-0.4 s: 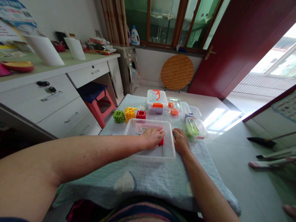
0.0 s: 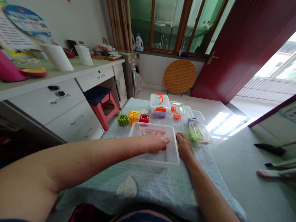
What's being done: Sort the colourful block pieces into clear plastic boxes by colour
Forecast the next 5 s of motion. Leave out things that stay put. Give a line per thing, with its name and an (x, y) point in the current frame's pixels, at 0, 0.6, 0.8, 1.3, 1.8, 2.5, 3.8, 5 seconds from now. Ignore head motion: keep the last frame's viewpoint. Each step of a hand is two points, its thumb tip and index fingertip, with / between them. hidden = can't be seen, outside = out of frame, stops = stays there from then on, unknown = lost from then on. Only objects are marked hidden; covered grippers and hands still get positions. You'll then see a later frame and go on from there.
red interlocking block piece: (144, 118) (144, 118) (145, 120) (145, 119) (146, 119) (149, 114) (147, 152) (161, 156)
left hand: (161, 150)/(165, 143) (143, 123)/(149, 117) (142, 124)/(148, 120) (142, 124)/(146, 121) (142, 124)/(146, 121) (145, 118)/(149, 115) (142, 152)/(144, 152) (156, 126)/(159, 125)

